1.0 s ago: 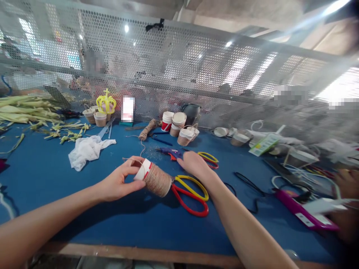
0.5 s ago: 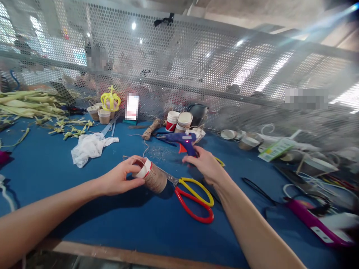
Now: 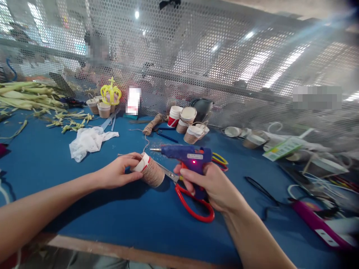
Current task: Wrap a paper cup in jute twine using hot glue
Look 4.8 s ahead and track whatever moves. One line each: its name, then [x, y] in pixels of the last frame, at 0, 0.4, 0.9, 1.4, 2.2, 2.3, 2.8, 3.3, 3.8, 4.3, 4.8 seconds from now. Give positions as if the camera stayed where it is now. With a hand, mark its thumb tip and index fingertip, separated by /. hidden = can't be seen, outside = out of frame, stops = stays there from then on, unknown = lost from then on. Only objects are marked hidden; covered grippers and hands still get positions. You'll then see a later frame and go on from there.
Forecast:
blue hot glue gun: [190, 158] [183, 172] [179, 176] [180, 177] [183, 174] [183, 174] [186, 169] [186, 166] [184, 170] [179, 178] [185, 165]
right hand: [177, 169]/[176, 173] [172, 177]/[173, 178] [172, 180]/[174, 183] [173, 181]/[175, 185] [176, 178]/[178, 186] [176, 178]/[179, 186] [179, 174]/[178, 183] [177, 171]/[177, 177] [177, 174]/[177, 181] [173, 182]/[178, 189] [177, 170]/[175, 174]

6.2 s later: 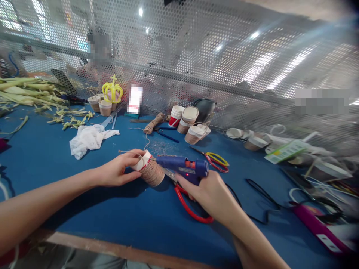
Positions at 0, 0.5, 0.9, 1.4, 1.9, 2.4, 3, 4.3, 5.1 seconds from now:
twine-wrapped paper cup: [150, 169] [151, 170] [150, 170] [151, 172] [152, 174] [153, 180] [155, 184] [147, 181] [151, 180]
blue hot glue gun: [186, 167] [185, 157] [182, 146] [182, 149] [182, 153] stops
left hand: [141, 174]/[145, 173] [141, 174]/[143, 174] [140, 174]/[143, 175] [141, 176]/[144, 175] [144, 176]/[150, 174] [146, 180]/[152, 180] [146, 184]/[152, 185] [151, 186]/[150, 183] [149, 186]/[148, 185]
right hand: [179, 171]/[178, 179] [175, 166]/[185, 177] [180, 148]/[181, 156] [152, 151]/[153, 153] [157, 149]/[159, 155] [164, 154]/[164, 158] [161, 159]/[163, 163] [152, 166]/[154, 172] [155, 163]/[157, 169]

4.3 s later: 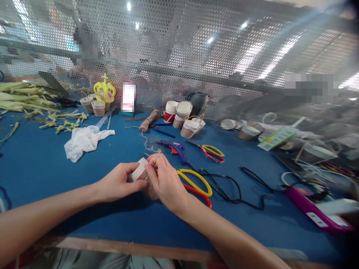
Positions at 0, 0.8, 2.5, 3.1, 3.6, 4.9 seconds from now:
twine-wrapped paper cup: [145, 178] [148, 177] [154, 174] [153, 176] [157, 186] [148, 162]
blue hot glue gun: [176, 149] [176, 149] [173, 147] [176, 136] [148, 131] [183, 156]
left hand: [148, 182]/[147, 180] [147, 183]/[146, 182] [145, 177]/[146, 178] [145, 177]/[144, 181] [148, 187]/[146, 191] [140, 165]/[138, 168]
right hand: [148, 164]/[151, 169] [151, 160]/[153, 166] [172, 154]/[183, 154] [166, 150]/[163, 152] [143, 146]/[142, 148] [169, 170]/[172, 171]

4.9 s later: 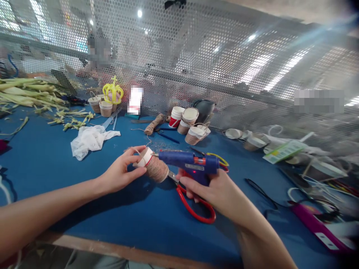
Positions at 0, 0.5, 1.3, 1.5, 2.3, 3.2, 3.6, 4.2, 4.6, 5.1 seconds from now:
blue hot glue gun: [192, 164] [183, 170] [179, 174] [180, 174] [181, 173] [185, 168] [180, 175] [186, 165] stops
right hand: [177, 176]/[179, 177] [172, 179]/[173, 180] [171, 183]/[179, 188] [172, 182]/[177, 185] [172, 181]/[173, 181] [176, 177]/[175, 176] [172, 184]/[173, 184] [176, 173]/[177, 174] [176, 171]/[180, 177] [177, 173]/[184, 183]

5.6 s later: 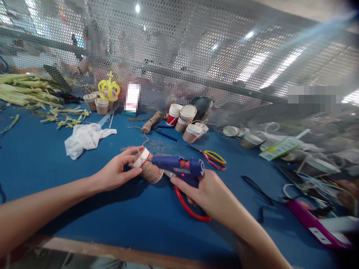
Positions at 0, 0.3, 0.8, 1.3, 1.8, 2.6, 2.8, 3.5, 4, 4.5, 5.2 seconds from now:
twine-wrapped paper cup: [149, 166] [148, 166] [149, 166] [149, 166] [150, 167] [149, 167] [150, 166] [149, 166] [149, 166] [150, 169] [153, 173]
blue hot glue gun: [182, 167] [178, 172] [183, 160] [181, 157] [182, 159] [183, 162] [182, 159] [181, 169] [191, 143] [180, 150] [186, 154]
left hand: [142, 169]/[140, 172] [141, 168]/[140, 172] [142, 169]/[143, 171] [142, 168]/[142, 171] [142, 170]/[140, 172] [142, 170]/[141, 172] [142, 170]/[142, 172] [142, 169]/[140, 173] [141, 168]/[137, 172] [141, 171]/[137, 175] [144, 173]/[149, 171]
right hand: [173, 176]/[175, 181] [171, 181]/[172, 185] [173, 169]/[190, 187] [171, 165]/[179, 177] [171, 168]/[191, 188] [172, 172]/[185, 184] [172, 170]/[184, 181] [170, 179]/[179, 189] [184, 149]/[187, 154] [176, 148]/[178, 155] [159, 151]/[161, 157]

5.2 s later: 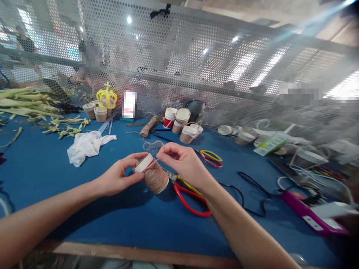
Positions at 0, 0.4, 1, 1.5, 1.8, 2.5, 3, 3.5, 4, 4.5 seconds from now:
twine-wrapped paper cup: [153, 174] [155, 177] [157, 179] [157, 180] [157, 178] [151, 178] [148, 179] [149, 180] [145, 179] [150, 185]
left hand: [144, 174]/[149, 172] [146, 177]/[150, 175] [145, 180]/[148, 181] [146, 181]/[148, 184] [147, 186]/[150, 181] [135, 153]/[130, 169] [149, 184]/[147, 181] [149, 184]/[145, 184] [150, 183]/[147, 182] [150, 181]/[146, 185]
right hand: [157, 153]/[159, 158] [158, 155]/[161, 161] [160, 156]/[163, 162] [161, 156]/[163, 163] [162, 155]/[164, 164] [156, 162]/[157, 167] [151, 164]/[152, 169] [152, 163]/[154, 169] [150, 166]/[149, 169] [149, 166]/[149, 169]

